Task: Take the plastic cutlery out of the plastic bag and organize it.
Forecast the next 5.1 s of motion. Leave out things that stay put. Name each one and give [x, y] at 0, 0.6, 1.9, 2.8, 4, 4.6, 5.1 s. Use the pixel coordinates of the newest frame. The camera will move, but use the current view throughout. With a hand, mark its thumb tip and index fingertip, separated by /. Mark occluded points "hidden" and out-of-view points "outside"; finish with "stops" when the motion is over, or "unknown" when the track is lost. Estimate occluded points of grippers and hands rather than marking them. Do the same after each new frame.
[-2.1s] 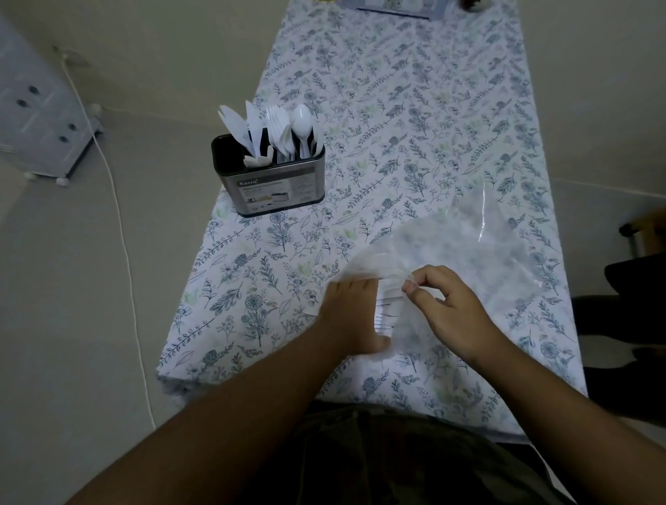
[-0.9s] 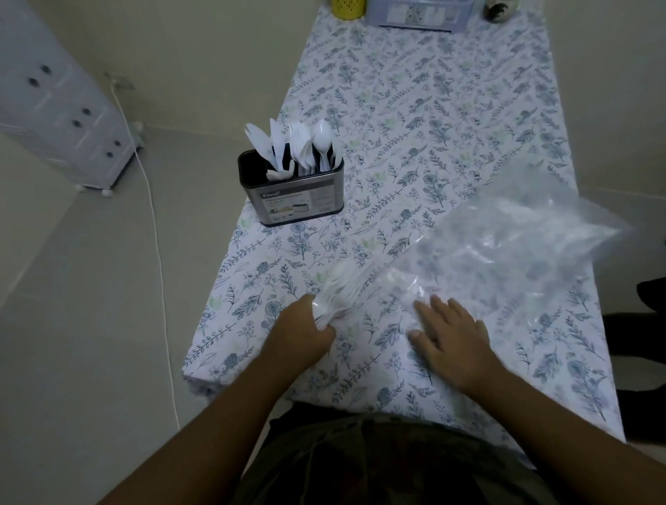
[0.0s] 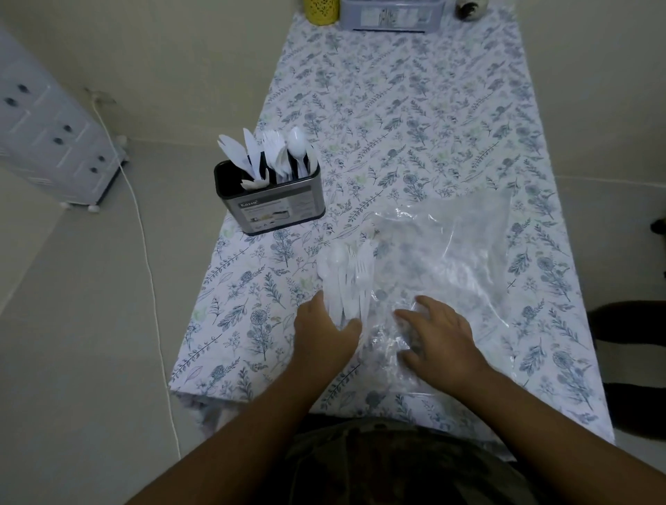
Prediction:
clear plastic bag: [442, 283] [460, 276] stops
bundle of white plastic knives: hidden hidden [396, 299] [379, 293] [398, 313] [429, 332] [431, 331]
left hand: [359, 319]/[330, 296] [317, 352]/[314, 349] [317, 297]/[310, 301] [355, 312]/[335, 301] [391, 321]/[386, 320] [356, 292]/[354, 298] [369, 296]/[364, 298]
right hand: [398, 350]/[395, 305] [367, 323]/[366, 296] [394, 305]/[394, 288] [381, 300]/[377, 297] [388, 296]/[377, 312] [422, 336]/[417, 325] [421, 321]/[408, 323]

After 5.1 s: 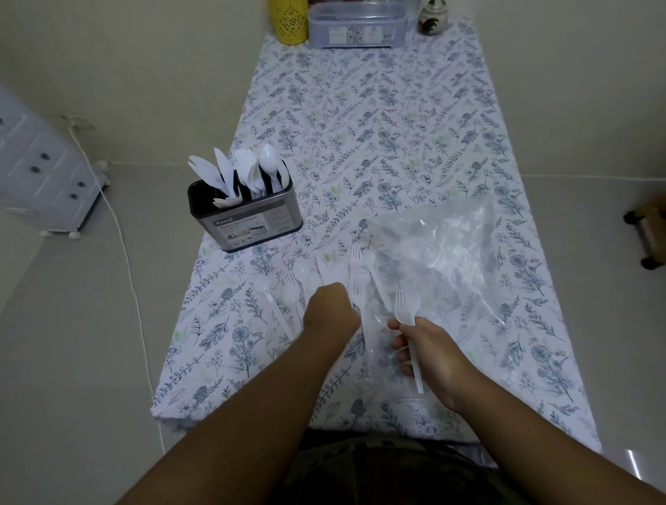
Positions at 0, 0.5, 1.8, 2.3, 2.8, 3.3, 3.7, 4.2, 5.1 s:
bundle of white plastic knives: [410, 335] [391, 324] [359, 307] [383, 326] [369, 333] [366, 344] [371, 332] [391, 331] [407, 339]
left hand: [349, 305]/[344, 306] [363, 337]/[361, 336] [357, 333]/[351, 342] [323, 311]/[318, 312] [340, 321]/[336, 338] [302, 330]/[278, 316] [331, 318]/[318, 316] [367, 333]/[361, 342] [335, 299]/[323, 288]
right hand: [400, 325]/[387, 328] [375, 312]/[370, 316] [335, 313]/[338, 322] [371, 327]/[361, 327] [352, 321]/[344, 331] [356, 317]/[354, 339] [362, 315]/[353, 331] [375, 319]/[367, 331] [391, 328]/[386, 341]

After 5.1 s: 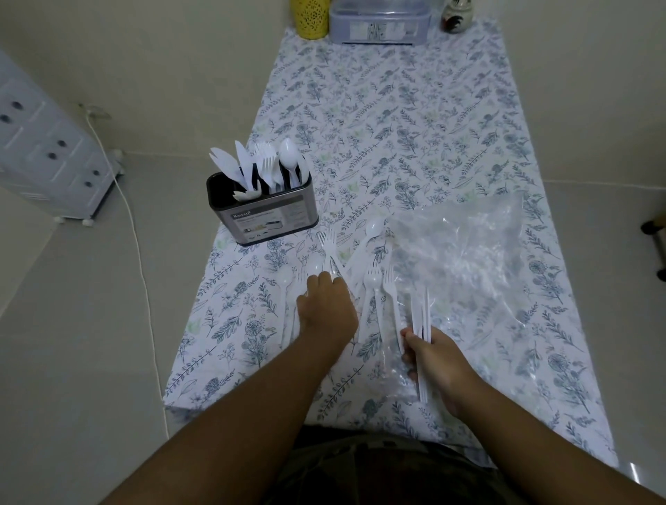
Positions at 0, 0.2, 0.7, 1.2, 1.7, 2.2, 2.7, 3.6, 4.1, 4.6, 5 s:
bundle of white plastic knives: [421, 342] [420, 341] [392, 330] [423, 339] [421, 329] [432, 330] [389, 330] [401, 276] [384, 300] [415, 306] [442, 289]
left hand: [349, 298]/[338, 285] [354, 298]/[338, 296] [389, 327]/[381, 341] [351, 308]/[346, 316] [395, 326]/[392, 308] [354, 332]/[343, 294] [339, 331]/[309, 290] [351, 282]/[379, 290] [372, 286]/[394, 288] [409, 323]/[409, 327] [425, 302]/[428, 268]
right hand: [405, 330]/[401, 343] [405, 329]/[400, 342] [380, 315]/[368, 320] [406, 338]/[407, 339] [410, 319]/[400, 331] [425, 328]/[422, 334] [382, 328]/[378, 342] [387, 263]/[381, 269] [389, 289]/[374, 306] [415, 320]/[410, 343] [436, 302]/[429, 305]

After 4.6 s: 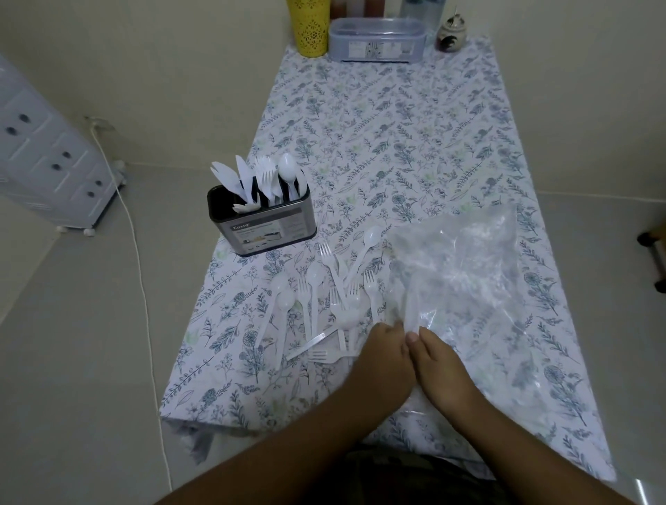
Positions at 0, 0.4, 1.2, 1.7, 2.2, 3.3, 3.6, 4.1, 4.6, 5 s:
bundle of white plastic knives: [411, 318] [437, 300] [402, 295] [190, 143] [208, 184] [209, 193] stops
bundle of white plastic forks: hidden hidden hidden hidden hidden [369, 323] [374, 320] [376, 325] [375, 344] [419, 342]
left hand: [405, 334]/[405, 338] [420, 314]/[423, 280] [401, 307]/[408, 311] [192, 161]/[189, 140] [204, 198]/[211, 195] [310, 302]/[310, 308] [344, 346]/[340, 343] [352, 383]/[335, 360] [360, 333]/[357, 317] [381, 328]/[365, 330]
right hand: [411, 332]/[406, 354] [431, 314]/[424, 316] [409, 310]/[402, 312] [206, 160]/[192, 148] [219, 194]/[232, 200] [358, 309]/[354, 307] [374, 323]/[366, 330] [376, 330]/[372, 341] [367, 335]/[368, 353] [412, 334]/[406, 347]

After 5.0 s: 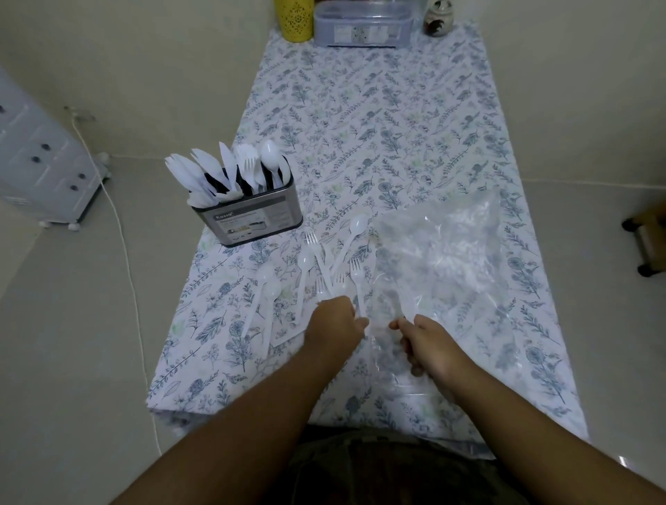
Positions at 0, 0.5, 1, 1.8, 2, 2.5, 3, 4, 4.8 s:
bundle of white plastic forks: [405, 328] [409, 333] [384, 323] [375, 329] [381, 347] [393, 341] [371, 335] [375, 329] [386, 334]
white plastic spoon: [291, 337] [291, 337] [291, 337] [291, 337] [291, 337] [291, 337] [291, 337] [314, 302] [264, 310]
left hand: [367, 315]/[352, 318] [352, 320]/[348, 322] [360, 316]/[360, 323] [364, 314]/[365, 333] [344, 325]/[337, 323] [342, 325]/[346, 320] [359, 334]/[366, 338] [321, 306]/[314, 309] [323, 299]/[318, 303]
right hand: [397, 320]/[392, 333] [401, 322]/[387, 322] [373, 321]/[367, 321] [371, 327]/[361, 344] [368, 340]/[370, 342] [382, 328]/[374, 336] [361, 325]/[357, 340] [364, 319]/[355, 325] [374, 323]/[366, 327]

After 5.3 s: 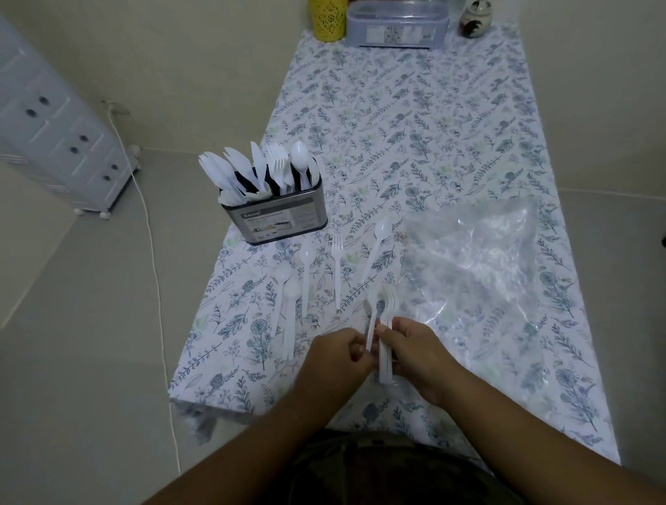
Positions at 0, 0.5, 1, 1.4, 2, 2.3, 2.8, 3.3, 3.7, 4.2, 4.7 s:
bundle of white plastic forks: [386, 335] [392, 328] [402, 342] [401, 343] [389, 332] [385, 330] [372, 319] [303, 177] [267, 142] [268, 144] [271, 161]
left hand: [368, 350]/[369, 347] [377, 351]/[388, 340] [332, 290]/[335, 284] [344, 283]/[334, 269] [383, 337]/[383, 304] [378, 323]/[386, 315] [369, 309]/[367, 298] [303, 184]/[299, 166] [261, 146]/[261, 138] [264, 148]/[262, 144] [241, 157]/[253, 137]
right hand: [377, 325]/[378, 340] [387, 324]/[376, 327] [387, 336]/[382, 332] [388, 335]/[382, 332] [376, 320]/[371, 326] [387, 318]/[364, 327] [374, 313]/[359, 323] [308, 187]/[297, 180] [273, 145]/[265, 143] [275, 148]/[269, 151] [296, 157]/[289, 147]

